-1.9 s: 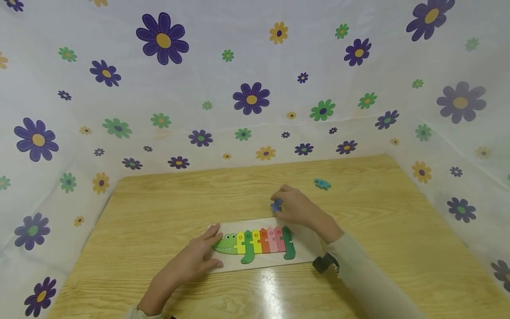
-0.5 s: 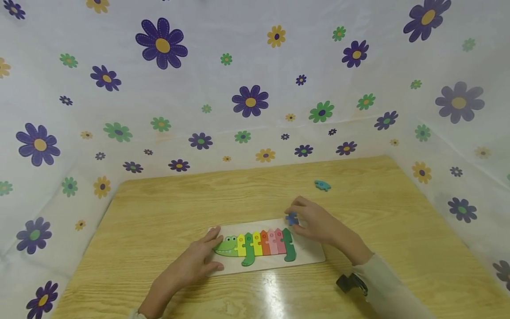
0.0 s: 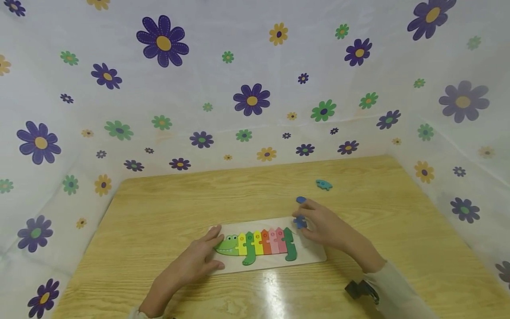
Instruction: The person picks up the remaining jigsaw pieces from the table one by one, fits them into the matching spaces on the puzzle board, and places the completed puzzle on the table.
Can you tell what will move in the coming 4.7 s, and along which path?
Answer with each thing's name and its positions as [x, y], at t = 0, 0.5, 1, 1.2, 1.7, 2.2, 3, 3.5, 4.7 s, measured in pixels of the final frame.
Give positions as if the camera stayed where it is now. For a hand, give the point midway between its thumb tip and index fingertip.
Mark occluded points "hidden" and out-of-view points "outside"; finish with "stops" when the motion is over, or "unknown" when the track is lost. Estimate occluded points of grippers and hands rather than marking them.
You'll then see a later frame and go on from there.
blue jigsaw body piece: [300, 222] [306, 222] [310, 220] [311, 219] [312, 220] [310, 223] [309, 226] [306, 229] [305, 231]
right hand: [297, 222] [303, 222] [306, 220] [307, 220] [308, 221] [307, 226] [306, 228] [304, 230] [302, 232]

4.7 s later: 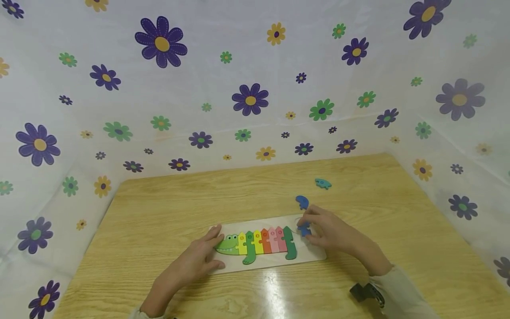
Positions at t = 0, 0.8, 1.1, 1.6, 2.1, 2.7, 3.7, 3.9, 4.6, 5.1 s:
blue jigsaw body piece: [304, 229] [302, 231] [301, 233] [300, 234] [300, 236] [299, 238] stops
right hand: [302, 231] [301, 233] [299, 235] [299, 236] [297, 237] [297, 238] stops

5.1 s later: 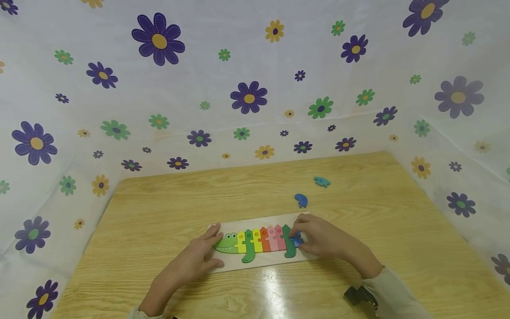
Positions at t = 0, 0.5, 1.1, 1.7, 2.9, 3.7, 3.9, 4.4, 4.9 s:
right hand: [295, 241] [295, 241] [295, 241] [297, 239] [302, 227] [303, 220] [305, 219] [306, 213] [309, 208]

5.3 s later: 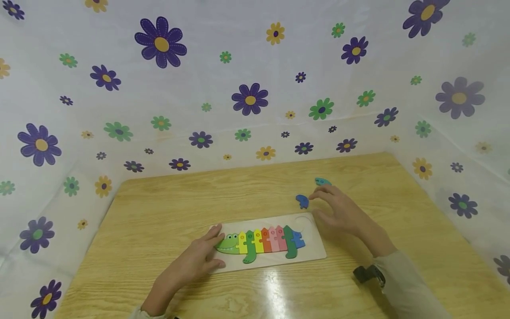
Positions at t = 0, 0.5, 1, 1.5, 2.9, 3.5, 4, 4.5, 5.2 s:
right hand: [312, 204] [315, 198] [317, 193] [319, 189] [322, 182] [319, 180] [320, 182] [318, 182] [321, 186]

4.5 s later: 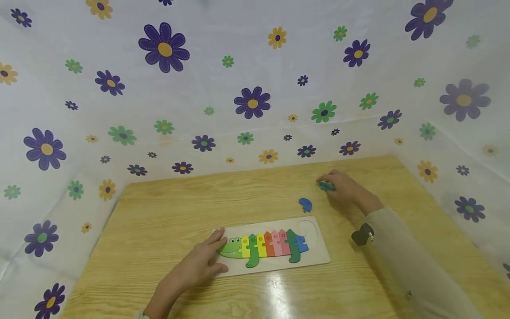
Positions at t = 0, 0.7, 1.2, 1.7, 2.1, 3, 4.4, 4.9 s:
teal jigsaw piece: [327, 186] [330, 188] [334, 190] [338, 192] [338, 195] [340, 197] [333, 202] [332, 201]
right hand: [321, 185] [324, 189] [328, 191] [330, 193] [332, 195] [331, 197] [327, 202] [326, 202]

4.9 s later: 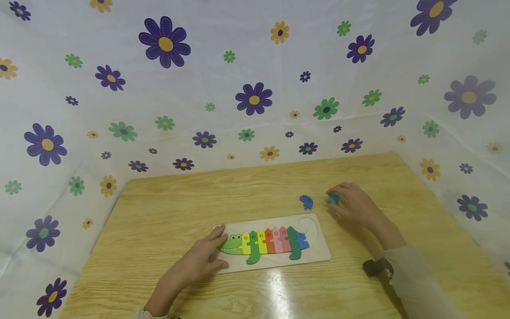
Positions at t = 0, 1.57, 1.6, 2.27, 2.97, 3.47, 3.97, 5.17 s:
teal jigsaw piece: [333, 198] [335, 197] [335, 197] [333, 199] [331, 203] [329, 205] [327, 208] [323, 219]
right hand: [327, 199] [329, 199] [329, 199] [328, 201] [326, 203] [324, 206] [322, 210] [318, 221]

